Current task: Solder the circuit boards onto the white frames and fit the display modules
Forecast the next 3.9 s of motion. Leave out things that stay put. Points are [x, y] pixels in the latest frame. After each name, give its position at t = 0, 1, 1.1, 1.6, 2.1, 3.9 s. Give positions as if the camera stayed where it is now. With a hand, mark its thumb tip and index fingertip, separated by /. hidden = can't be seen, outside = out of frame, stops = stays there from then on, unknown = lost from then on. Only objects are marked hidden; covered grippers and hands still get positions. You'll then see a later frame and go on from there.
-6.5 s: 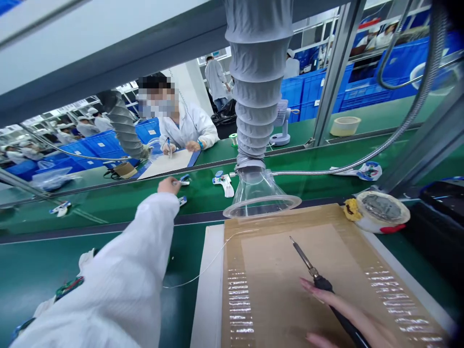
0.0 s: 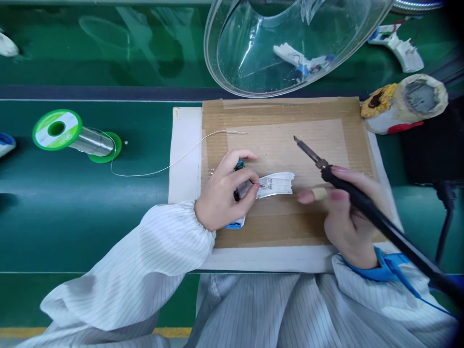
black soldering iron: [352, 191] [314, 194] [315, 195] [346, 201] [354, 199] [391, 190]
left hand: [253, 183]/[258, 190] [256, 181]/[259, 188] [256, 180]/[260, 188] [256, 181]/[258, 187] [256, 181]/[258, 187] [208, 265]/[244, 247]
right hand: [315, 190]/[318, 169] [283, 192]/[283, 169] [287, 192]/[287, 171] [327, 191]/[315, 187] [347, 191]/[329, 184] [320, 194]/[386, 157]

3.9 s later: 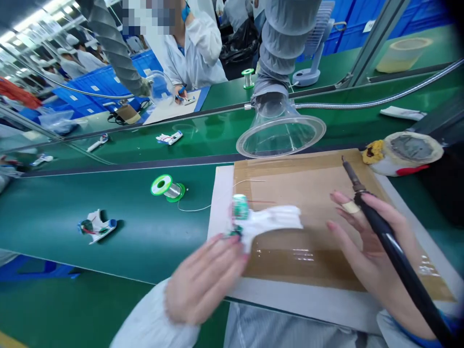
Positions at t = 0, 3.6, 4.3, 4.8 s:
black soldering iron: [377, 222] hidden [380, 242] [359, 244]
white frame with circuit board and blue end: [257, 222] [280, 220] stops
left hand: [237, 273]/[262, 262] [270, 198]/[274, 200] [291, 202]/[295, 206] [286, 201]/[293, 203]

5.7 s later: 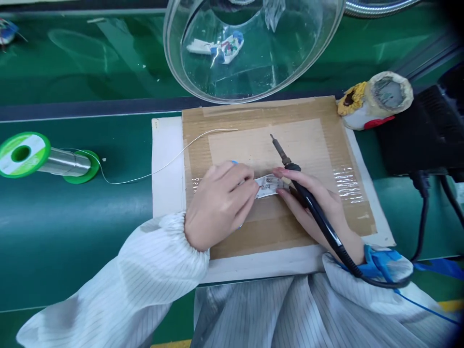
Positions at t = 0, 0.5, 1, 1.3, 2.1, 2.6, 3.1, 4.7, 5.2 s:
black soldering iron: [306, 193] [346, 205] [350, 203] [311, 187] [307, 187] [346, 199] [341, 200] [313, 200] [435, 186]
white frame with circuit board and blue end: [252, 189] [253, 188] [253, 188] [254, 189] [252, 190] [253, 190] [253, 191] outside outside
white frame with circuit board and blue end: hidden [39, 39] [39, 39] [39, 39] [39, 39] [39, 39] [39, 39] [39, 39] outside
left hand: [256, 185]/[256, 193] [255, 184]/[257, 189] [253, 183]/[256, 188] [254, 183]/[257, 187] [254, 183]/[256, 190] [253, 182]/[256, 189] [253, 182]/[256, 189] [11, 70]/[2, 64] outside/[121, 7]
right hand: [279, 191]/[277, 171] [344, 195]/[323, 190] [353, 194]/[328, 187] [288, 186]/[289, 167] [278, 191]/[282, 166] [344, 191]/[320, 184] [340, 189]/[317, 189] [278, 213]/[289, 188] [373, 166]/[417, 141]

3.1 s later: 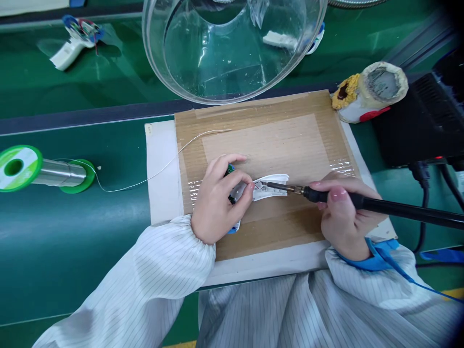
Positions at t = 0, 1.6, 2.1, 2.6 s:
black soldering iron: [337, 198] [309, 199] [432, 178] [382, 173]
white frame with circuit board and blue end: [249, 192] outside outside outside
white frame with circuit board and blue end: [76, 42] [76, 42] outside [224, 224]
left hand: [249, 183]/[252, 190] outside [115, 6]/[106, 14] [265, 249]/[279, 227]
right hand: [336, 187]/[312, 188] [276, 213]/[284, 188] [369, 160]/[413, 133] [329, 176]/[358, 139]

